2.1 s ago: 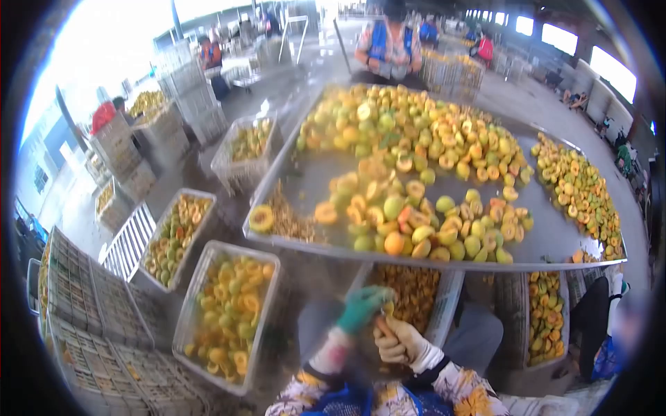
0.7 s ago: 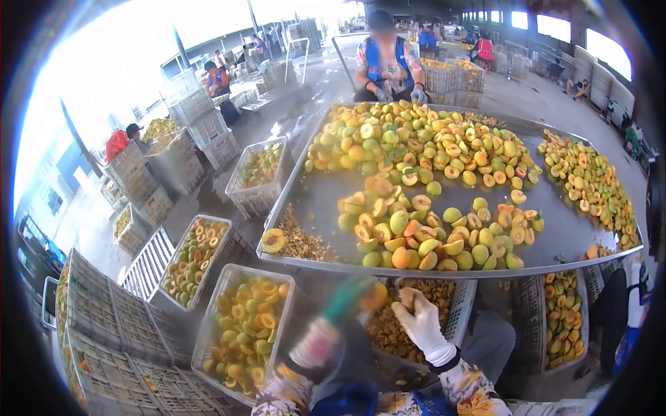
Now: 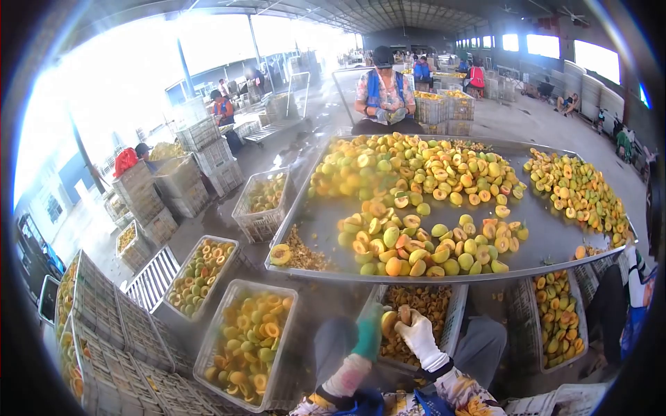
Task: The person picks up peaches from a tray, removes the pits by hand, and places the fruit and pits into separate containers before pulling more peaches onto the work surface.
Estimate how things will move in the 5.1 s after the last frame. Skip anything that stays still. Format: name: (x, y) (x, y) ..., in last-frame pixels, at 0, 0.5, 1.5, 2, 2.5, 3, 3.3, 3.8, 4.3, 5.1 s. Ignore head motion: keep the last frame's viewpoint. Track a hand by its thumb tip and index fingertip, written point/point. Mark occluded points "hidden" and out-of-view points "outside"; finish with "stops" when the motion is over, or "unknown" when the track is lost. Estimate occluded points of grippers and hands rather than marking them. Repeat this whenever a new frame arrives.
small pitting knife: (405, 313) (413, 321) (392, 325) (387, 319) (388, 314) (382, 318) (383, 327) (399, 326) (401, 341) (405, 322)
orange-yellow peach half: (389, 322) (402, 326) (384, 309) (384, 305) (385, 304) (378, 309) (381, 310) (342, 300) hidden hidden
left hand: (381, 307)/(388, 307) (401, 320)/(399, 316) (381, 308)/(382, 301) (377, 303)/(379, 299) (381, 301)/(383, 298) (377, 305)/(379, 304) (384, 311)/(389, 306) (325, 296)/(341, 293) (332, 274)/(326, 269) (344, 277)/(359, 274)
right hand: (398, 325)/(401, 318) (406, 329)/(407, 320) (389, 324)/(393, 334) (388, 316)/(385, 336) (389, 311)/(396, 328) (384, 316)/(388, 332) (386, 322)/(383, 337) (395, 329)/(395, 331) (399, 340)/(406, 343) (403, 325)/(406, 321)

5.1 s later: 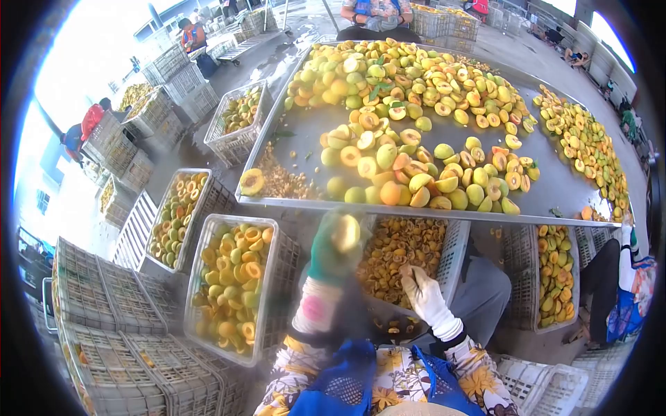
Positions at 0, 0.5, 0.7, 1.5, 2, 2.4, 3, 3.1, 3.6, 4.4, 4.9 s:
small pitting knife: (406, 274) (374, 268) (366, 284) (380, 286) (377, 291) (372, 291) (349, 289) (346, 286) (418, 284) (402, 255) (365, 285)
pale yellow peach half: (347, 233) (364, 271) (364, 268) (375, 275) (378, 271) (374, 271) (349, 268) (338, 263) hidden hidden hidden
green-skinned peach half: (337, 187) (337, 187) (337, 187) (337, 187) (337, 187) (337, 187) (337, 187) (337, 187) (337, 187) (328, 242) (356, 272)
left hand: (328, 216)/(348, 211) (360, 260)/(365, 250) (337, 254)/(365, 254) (370, 255)/(375, 257) (377, 256)/(381, 256) (375, 256)/(381, 267) (338, 249)/(356, 257) (317, 248)/(342, 251) (251, 273)/(246, 267) (307, 219)/(328, 221) (335, 252)/(352, 252)
right hand: (405, 279)/(408, 271) (373, 272)/(374, 262) (364, 288)/(365, 280) (376, 288)/(384, 298) (376, 280)/(378, 300) (373, 279)/(370, 301) (356, 278)/(347, 299) (354, 279)/(339, 300) (414, 283)/(420, 281) (401, 270)/(402, 266) (365, 292)/(374, 294)

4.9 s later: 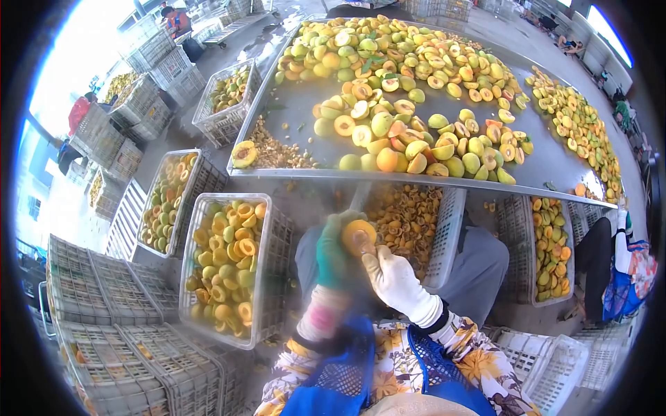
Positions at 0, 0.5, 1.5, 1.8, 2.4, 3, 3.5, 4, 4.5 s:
small pitting knife: (368, 250) (375, 258) (370, 253) (362, 258) (400, 257) (395, 252) (378, 232) (374, 237) (371, 226)
green-skinned peach half: (358, 236) (366, 237) (370, 242) (359, 240) hidden hidden hidden hidden hidden
green-skinned peach half: (324, 127) (324, 127) (324, 127) (324, 127) (324, 127) (308, 139) (354, 219) (367, 222) (366, 213)
left hand: (336, 214)/(354, 215) (352, 217)/(360, 218) (362, 223)/(373, 232) (358, 230)/(365, 226) (271, 175)/(269, 168) (309, 125)/(314, 130) (327, 192)/(354, 195) (361, 205)/(364, 204) (354, 203)/(359, 197)
right hand: (368, 257)/(377, 260) (373, 260)/(383, 265) (372, 248)/(367, 274) (369, 245)/(365, 267) (398, 257)/(407, 258) (392, 253)/(398, 256) (379, 237)/(385, 239) (371, 239)/(375, 247) (372, 222)/(373, 250)

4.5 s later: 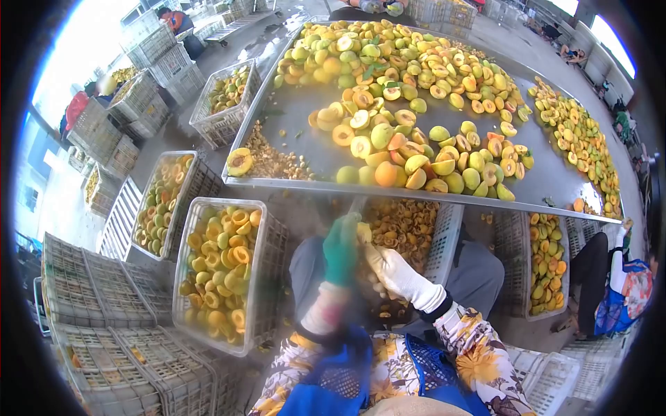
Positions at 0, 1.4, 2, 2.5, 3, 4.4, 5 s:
small pitting knife: (367, 248) (399, 266) (412, 260) (350, 253) (351, 255) (399, 256) (356, 253)
green-skinned peach half: (348, 176) (348, 176) (313, 181) (334, 240) (342, 241) hidden hidden
orange-fleshed peach half: (342, 135) (342, 135) (342, 135) (342, 135) (342, 135) (329, 148) (345, 237)
left hand: (351, 222)/(356, 215) (261, 221)/(255, 205) (292, 162)/(317, 157) (310, 227)/(333, 219) (329, 227)/(339, 223) (334, 142)/(328, 137) (324, 219)/(339, 215)
right hand: (368, 244)/(368, 270) (397, 266)/(404, 263) (405, 261)/(407, 262) (351, 265)/(358, 257) (348, 270)/(353, 262) (396, 260)/(400, 251) (354, 264)/(365, 256)

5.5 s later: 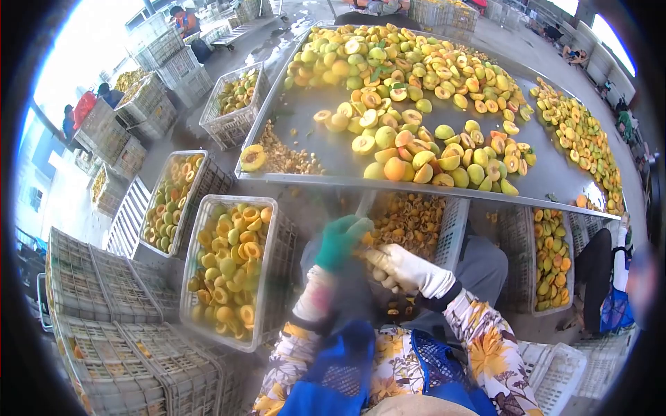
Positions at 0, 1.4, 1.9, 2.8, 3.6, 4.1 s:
small pitting knife: (365, 253) (404, 228) (374, 253) (377, 254) (409, 246) (395, 218)
pale yellow peach half: (363, 145) (341, 188) (365, 235) (377, 236) hidden hidden
orange-yellow peach half: (338, 123) (338, 123) (338, 123) (338, 123) (342, 117) (331, 162)
left hand: (363, 221)/(370, 227) (330, 168)/(345, 172) (353, 204)/(363, 219) (374, 219)/(382, 218) (343, 122)/(341, 106) (324, 152)/(334, 151)
right hand: (369, 250)/(373, 270) (405, 239)/(408, 236) (374, 257)/(382, 252) (383, 248)/(377, 268) (408, 250)/(416, 251) (397, 229)/(400, 224)

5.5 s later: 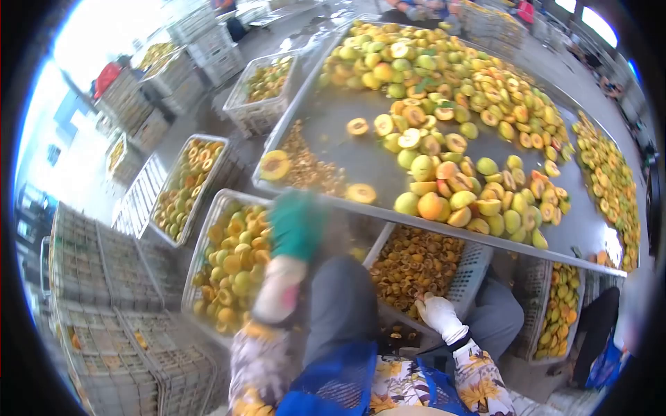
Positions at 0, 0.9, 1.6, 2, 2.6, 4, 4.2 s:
small pitting knife: (420, 300) (389, 288) (368, 309) (429, 296) hidden (408, 294) (407, 291)
orange-fleshed peach half: (361, 193) (373, 274) (368, 285) hidden hidden hidden hidden
small orange peach half: (357, 127) (357, 127) (357, 127) (357, 127) (366, 131) (405, 275) (401, 268)
left hand: (323, 204)/(312, 192) (346, 252)/(373, 246) (359, 265)/(371, 266) (251, 258)/(248, 255) (369, 135)/(365, 125) (411, 256)/(414, 261) (394, 257)/(402, 253)
right hand: (420, 300)/(429, 301) (385, 299)/(394, 294) (375, 297)/(364, 320) (423, 299)/(430, 299) (420, 291)/(424, 282) (401, 306)/(404, 297) (402, 301)/(402, 301)

